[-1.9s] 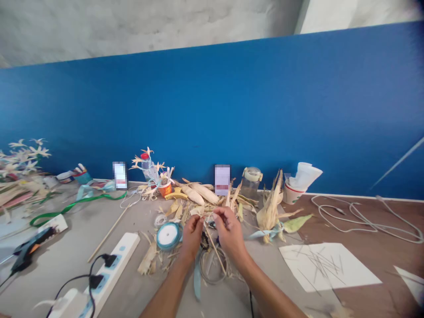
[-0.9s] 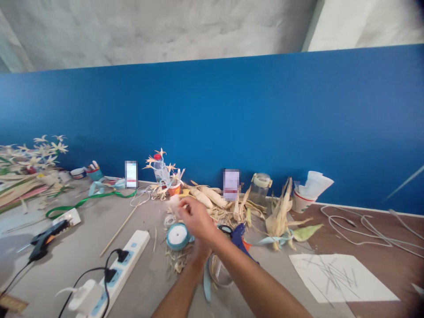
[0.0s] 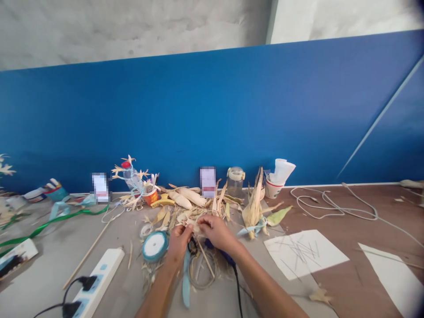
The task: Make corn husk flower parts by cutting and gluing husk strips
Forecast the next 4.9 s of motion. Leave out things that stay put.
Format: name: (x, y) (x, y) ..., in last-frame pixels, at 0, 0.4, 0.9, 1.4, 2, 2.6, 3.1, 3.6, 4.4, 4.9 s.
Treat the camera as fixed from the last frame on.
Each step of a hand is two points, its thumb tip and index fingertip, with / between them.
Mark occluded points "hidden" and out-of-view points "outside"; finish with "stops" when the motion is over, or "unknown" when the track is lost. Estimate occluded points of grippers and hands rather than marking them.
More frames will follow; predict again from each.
pale corn husk piece: (194, 226) (198, 226) (197, 223) (193, 218) (183, 215) (179, 215) stops
black-handled scissors: (195, 241) (195, 241) (195, 241) (195, 241) (195, 241) (195, 241) (195, 241) (189, 243) (193, 230) (195, 225)
thin wooden stick: (204, 254) (204, 254) (204, 254) (204, 254) (204, 254) (202, 251) (214, 239) (223, 234) stops
left hand: (193, 223)/(190, 233) (190, 222)/(187, 232) (191, 223)/(190, 233) (184, 219)/(181, 230) (180, 218)/(177, 230) (178, 218)/(173, 226) stops
right hand: (202, 226)/(195, 227) (204, 220)/(201, 215) (209, 224)/(204, 224) (224, 207)/(218, 201) (207, 216)/(204, 216) (197, 234)/(202, 234) (211, 228)/(214, 230) (194, 242)/(197, 235) (197, 229)/(198, 224) (199, 225)/(197, 222)

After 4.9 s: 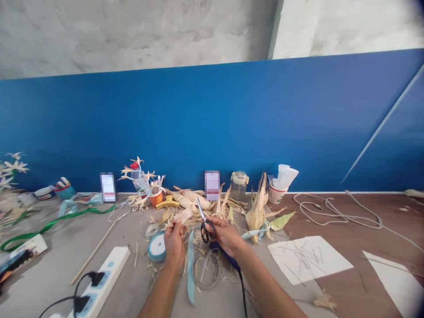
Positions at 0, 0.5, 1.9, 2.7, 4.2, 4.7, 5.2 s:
black-handled scissors: (205, 223) (199, 232) (198, 233) (193, 235) (191, 243) stops
right hand: (205, 226)/(202, 223) (193, 237)/(191, 232) (195, 239)/(189, 232) (194, 244)/(188, 233) (188, 252)/(182, 243) (188, 248)/(184, 242) (189, 250)/(186, 246)

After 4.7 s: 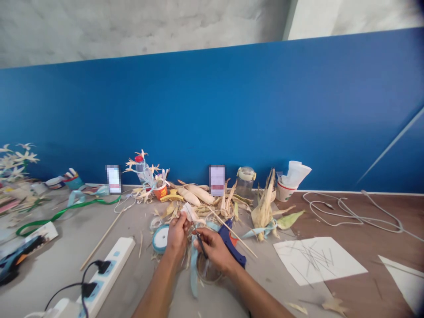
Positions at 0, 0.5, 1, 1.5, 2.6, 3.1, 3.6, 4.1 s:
pale corn husk piece: (188, 212) (188, 212) (188, 213) (188, 214) (190, 214) (202, 221) stops
black-handled scissors: (199, 238) (198, 238) (199, 236) (201, 236) (209, 225) (214, 225) stops
left hand: (187, 211)/(183, 223) (187, 211)/(183, 222) (185, 211)/(183, 222) (185, 211)/(183, 223) (194, 214)/(189, 220) (202, 218)/(199, 223) (207, 221)/(206, 223) unknown
right hand: (191, 243)/(187, 236) (193, 245)/(189, 241) (196, 245)/(195, 244) (197, 245)/(194, 242) (202, 229)/(204, 218) (208, 220)/(212, 211) stops

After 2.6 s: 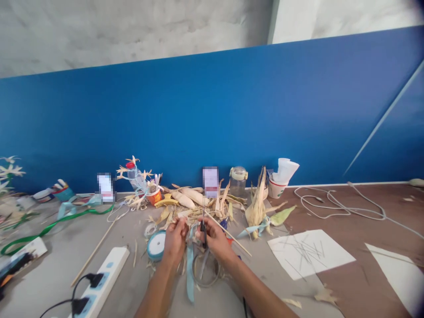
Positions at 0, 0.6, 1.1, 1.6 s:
pale corn husk piece: (184, 218) (196, 224) stops
left hand: (188, 217)/(183, 224) (195, 221)/(193, 226) (201, 224)/(200, 226) unknown
right hand: (195, 233)/(198, 221) (201, 222)/(205, 214) stops

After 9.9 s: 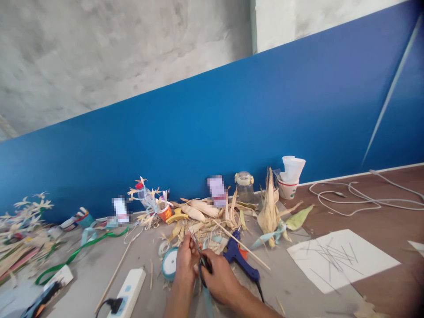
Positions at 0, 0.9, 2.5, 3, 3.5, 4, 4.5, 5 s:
black-handled scissors: (201, 256) (201, 255) (202, 256) (202, 255) (201, 255) (209, 243) (212, 244) (212, 251)
right hand: (202, 267)/(197, 258) (203, 266)/(197, 259) (203, 266)/(199, 260) (203, 267)/(198, 256) (204, 267)/(197, 258) (208, 251)/(206, 241) (215, 249)/(216, 243) (214, 257)/(206, 247)

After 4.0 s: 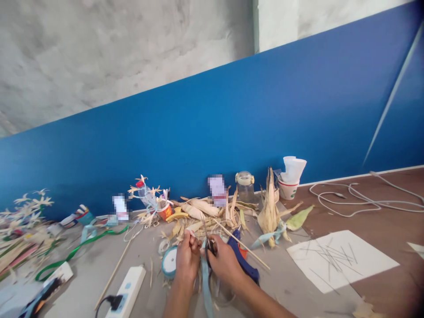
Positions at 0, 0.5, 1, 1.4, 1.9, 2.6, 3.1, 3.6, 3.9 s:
black-handled scissors: (209, 242) (212, 243) (212, 249) (211, 249) (211, 249) (211, 251) (215, 246) (211, 239) (208, 240)
left hand: (190, 228)/(191, 239) (201, 231)/(202, 239) unknown
right hand: (208, 250)/(206, 239) (215, 248)/(216, 242) (214, 256)/(206, 246) (215, 262)/(208, 250) (215, 260)/(208, 248) (216, 259)/(206, 247) (217, 251)/(209, 245) (216, 243)/(214, 238) (213, 244)/(211, 238)

